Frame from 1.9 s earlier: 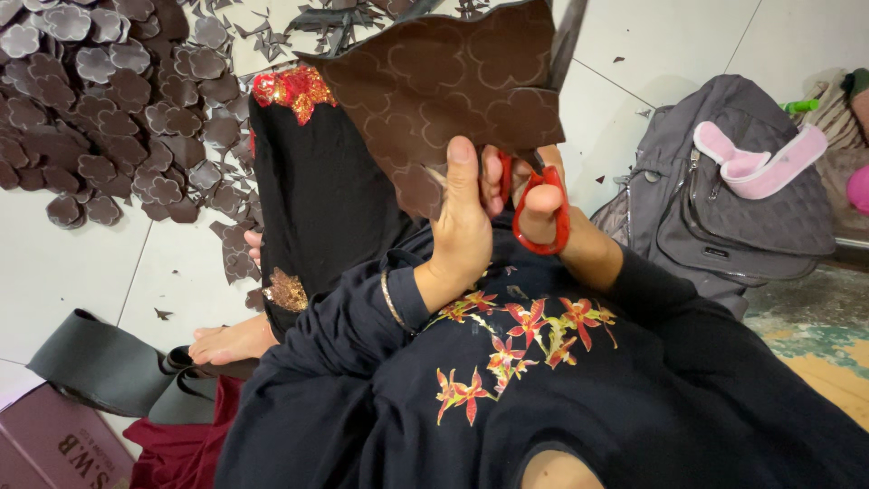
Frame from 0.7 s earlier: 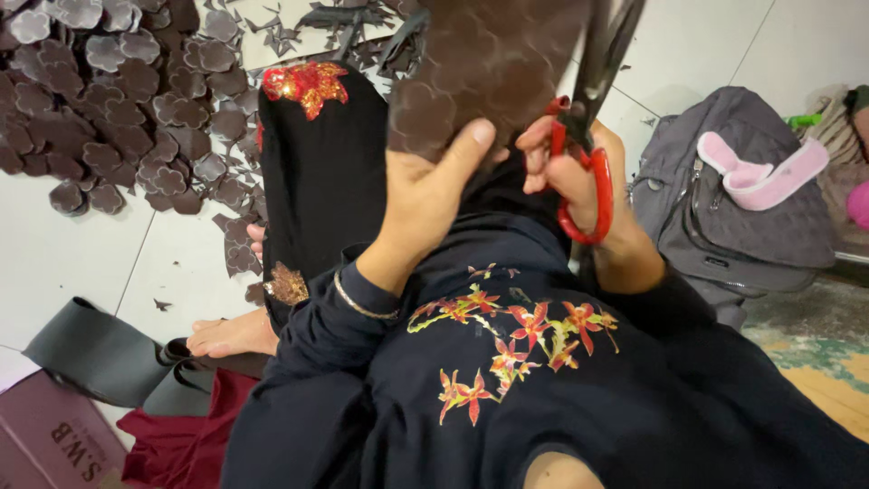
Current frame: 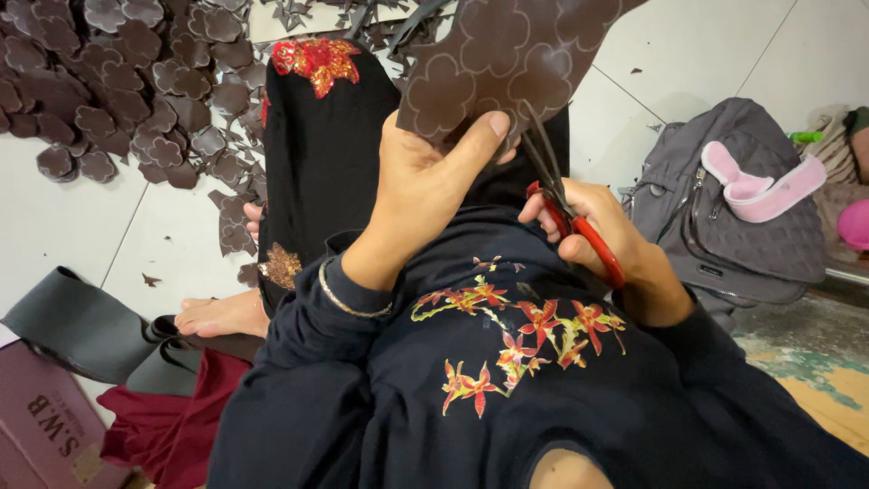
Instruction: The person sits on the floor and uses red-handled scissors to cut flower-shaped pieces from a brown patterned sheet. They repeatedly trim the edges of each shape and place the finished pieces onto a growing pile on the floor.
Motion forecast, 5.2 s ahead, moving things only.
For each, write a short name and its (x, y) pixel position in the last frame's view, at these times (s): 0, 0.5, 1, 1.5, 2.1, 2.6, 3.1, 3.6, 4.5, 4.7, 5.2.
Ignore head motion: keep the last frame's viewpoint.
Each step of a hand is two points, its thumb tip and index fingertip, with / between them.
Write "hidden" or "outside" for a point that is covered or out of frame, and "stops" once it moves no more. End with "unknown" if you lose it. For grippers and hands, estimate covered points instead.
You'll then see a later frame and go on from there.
red-handled scissors: (558, 201) (561, 209) (568, 208) (569, 207) (576, 209) (581, 205) (583, 205) (587, 207) (569, 208) (573, 209) (577, 207)
brown flower-patterned sheet: (505, 57) (516, 72) (521, 77) (526, 78) (539, 87) (550, 86) (561, 83) (560, 85) (544, 92) (546, 100) (546, 109)
left hand: (498, 120)/(507, 101) (509, 133)/(509, 121) (510, 141)/(512, 127) (514, 142)/(514, 133) (513, 153)/(511, 139) (516, 152)/(521, 116) (526, 150)/(532, 122) (524, 149)/(539, 99) (513, 157)/(529, 117) (505, 161)/(524, 123) (497, 169)/(551, 99)
right hand: (572, 252)/(534, 218) (583, 260)/(543, 235) (596, 258)/(558, 242) (594, 258)/(562, 243) (596, 257)/(583, 241) (593, 254)/(578, 237) (597, 252)/(590, 241) (601, 251)/(591, 239) (575, 242)/(571, 246) (578, 241)/(582, 247) (574, 240)/(595, 239)

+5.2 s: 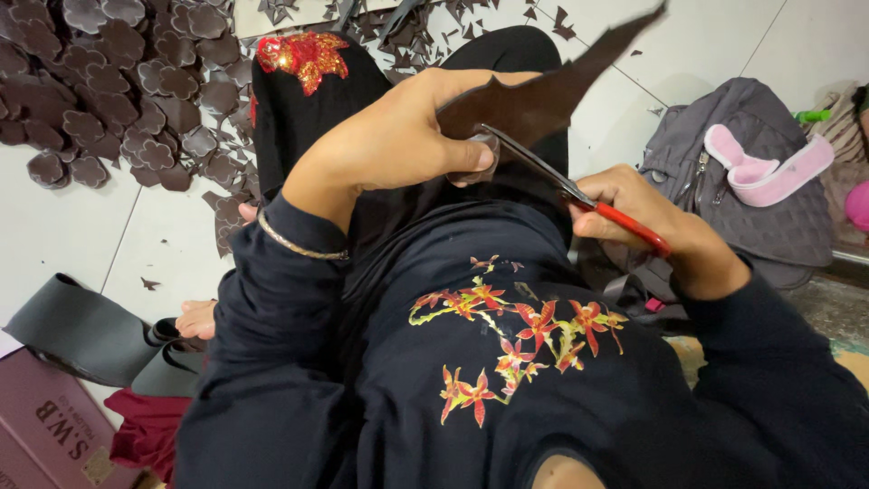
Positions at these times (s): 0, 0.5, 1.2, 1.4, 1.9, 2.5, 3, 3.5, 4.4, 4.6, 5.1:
red-handled scissors: (577, 196) (581, 192) (690, 113) (680, 81) (673, 77) (571, 197) (573, 205) (566, 214) (574, 219) (577, 218) (600, 192)
brown flower-patterned sheet: (543, 98) (557, 97) (517, 62) (560, 124) (548, 100) (518, 95) (537, 93) (552, 109) (570, 104) (574, 106) (488, 84)
left hand: (493, 162)/(548, 87) (491, 163)/(553, 81) (489, 96)/(499, 76) (523, 138)/(526, 99) (504, 127)/(525, 94) (484, 114)/(497, 62) (503, 142)/(524, 80) (509, 163)/(541, 87) (528, 165)/(550, 91) (517, 168)/(555, 86) (510, 141)/(518, 57)
right hand: (575, 230)/(597, 227) (606, 223)/(586, 236) (647, 166)/(626, 145) (608, 109)/(634, 98) (610, 94)/(627, 81) (572, 232)/(571, 234) (583, 225)/(567, 252) (569, 241)/(558, 253) (580, 248)/(579, 260) (579, 247)/(586, 256) (583, 228)/(576, 211)

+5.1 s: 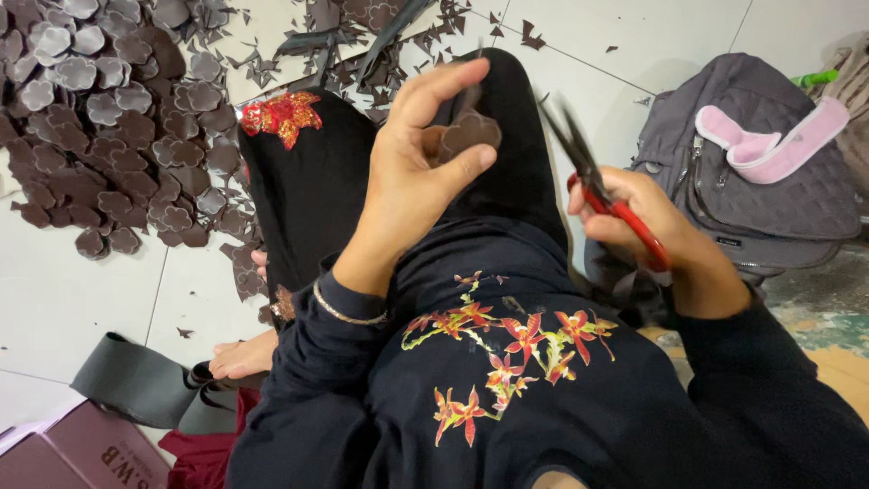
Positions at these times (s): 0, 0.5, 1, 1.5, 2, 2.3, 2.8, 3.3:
red-handled scissors: (596, 190) (596, 93) (605, 86) (536, 159) (525, 165) (526, 164) (533, 166) (559, 114)
brown flower-patterned sheet: (457, 109) (384, 102) stops
small brown flower cutout: (470, 136) (507, 142) (498, 135) (469, 123) (472, 131) (471, 132) (474, 137) (509, 137)
left hand: (488, 157)/(482, 78) (492, 147)/(483, 113) (496, 148)/(495, 116) (472, 125)/(472, 109) (478, 130)/(471, 119) (480, 130)/(473, 122) (479, 132)/(476, 121) (479, 133)/(499, 125)
right hand: (582, 229)/(577, 212) (523, 128)/(548, 119) (528, 132)/(552, 118) (536, 207)/(512, 167) (529, 218)/(512, 189) (533, 214)/(521, 197) (538, 207)/(537, 204) (520, 157)/(518, 140)

